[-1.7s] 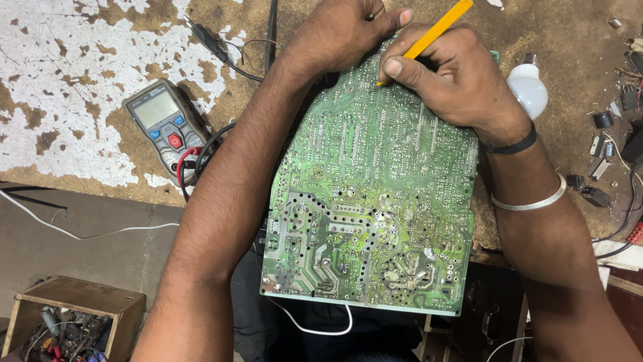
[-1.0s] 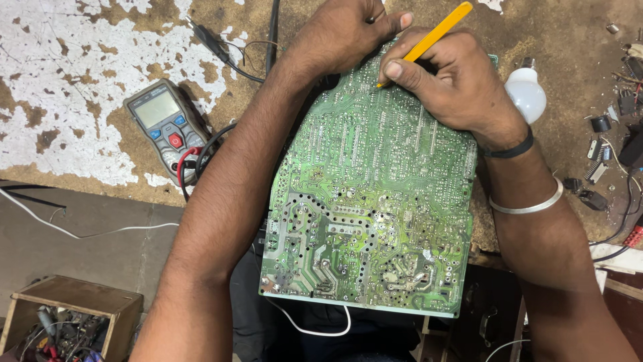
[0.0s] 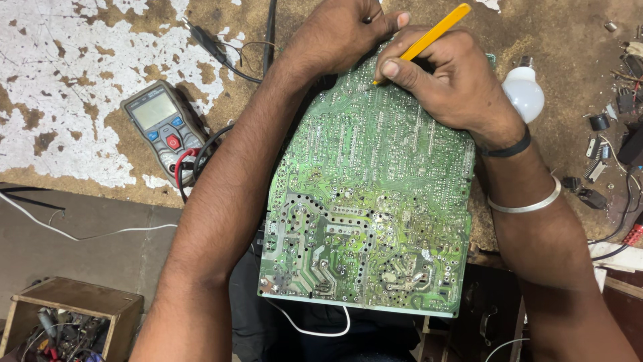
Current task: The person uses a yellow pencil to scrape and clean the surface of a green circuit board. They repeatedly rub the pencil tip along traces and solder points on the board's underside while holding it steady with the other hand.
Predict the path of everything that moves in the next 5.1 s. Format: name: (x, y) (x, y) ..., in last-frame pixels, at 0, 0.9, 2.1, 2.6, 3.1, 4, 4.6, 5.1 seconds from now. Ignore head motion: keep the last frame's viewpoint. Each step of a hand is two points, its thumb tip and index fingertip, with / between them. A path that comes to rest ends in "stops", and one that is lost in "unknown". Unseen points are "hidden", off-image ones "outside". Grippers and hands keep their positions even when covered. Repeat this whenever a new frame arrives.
yellow tweezers: (426, 40) (419, 39) (434, 45) (433, 53) (431, 55) (431, 80) (430, 73) (432, 72)
left hand: (405, 17)/(369, 43) (404, 17)/(382, 23) (400, 19)/(383, 20) (400, 18)/(382, 20) (401, 16)/(376, 23) (402, 17)/(379, 19) stops
right hand: (384, 71)/(385, 76) (392, 66)/(395, 71) (390, 65)/(392, 81) (383, 77)/(391, 87) (381, 83)/(380, 85) (392, 105)/(382, 99) (389, 96)/(380, 89) (392, 97)/(380, 91)

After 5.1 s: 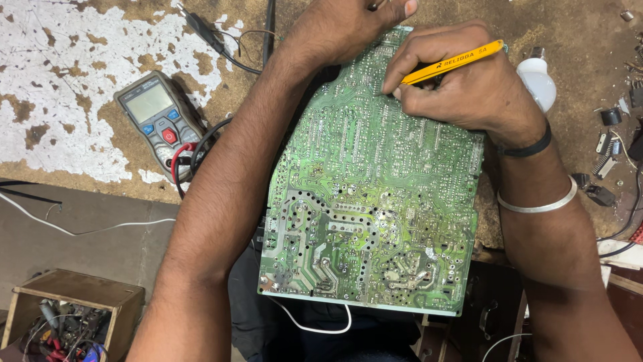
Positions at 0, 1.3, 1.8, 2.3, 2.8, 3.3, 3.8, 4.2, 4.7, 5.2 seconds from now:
yellow tweezers: (446, 65) (442, 64) (444, 63) (444, 62) (438, 63) (438, 63) (437, 62) stops
right hand: (403, 92)/(391, 86) (397, 92)/(388, 84) (399, 91)/(387, 83) (399, 93)/(389, 84) (393, 93)/(382, 82) (395, 92)/(383, 81) (392, 90)/(381, 80) (391, 91)/(380, 80) stops

